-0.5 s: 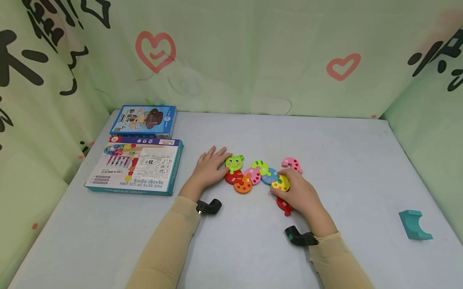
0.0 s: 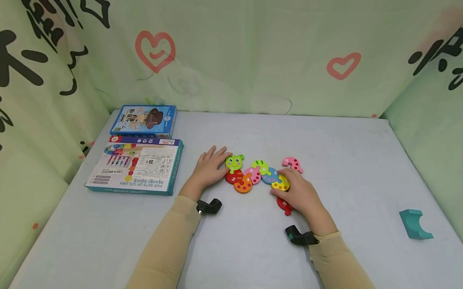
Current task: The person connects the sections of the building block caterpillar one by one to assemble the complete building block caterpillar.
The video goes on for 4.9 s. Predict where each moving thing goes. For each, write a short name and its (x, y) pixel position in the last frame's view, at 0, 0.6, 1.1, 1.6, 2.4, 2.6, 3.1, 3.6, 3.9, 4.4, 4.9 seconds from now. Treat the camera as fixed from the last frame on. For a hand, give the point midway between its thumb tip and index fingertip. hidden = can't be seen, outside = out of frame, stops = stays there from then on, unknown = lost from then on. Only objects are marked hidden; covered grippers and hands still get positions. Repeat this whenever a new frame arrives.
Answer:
red caterpillar block: (284, 206) (284, 206) (288, 203) (290, 202) (298, 187) (299, 172) (289, 172) stops
right hand: (280, 181) (289, 183) (291, 203) (290, 202) (298, 186) (299, 172) (292, 172) (291, 173) (290, 175) (298, 168) (300, 163)

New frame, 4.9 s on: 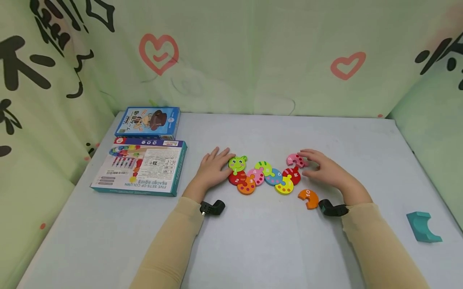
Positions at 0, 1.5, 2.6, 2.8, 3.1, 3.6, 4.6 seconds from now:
right hand: (304, 164) (302, 168) (311, 188) (309, 195) (310, 196) (312, 192) unknown

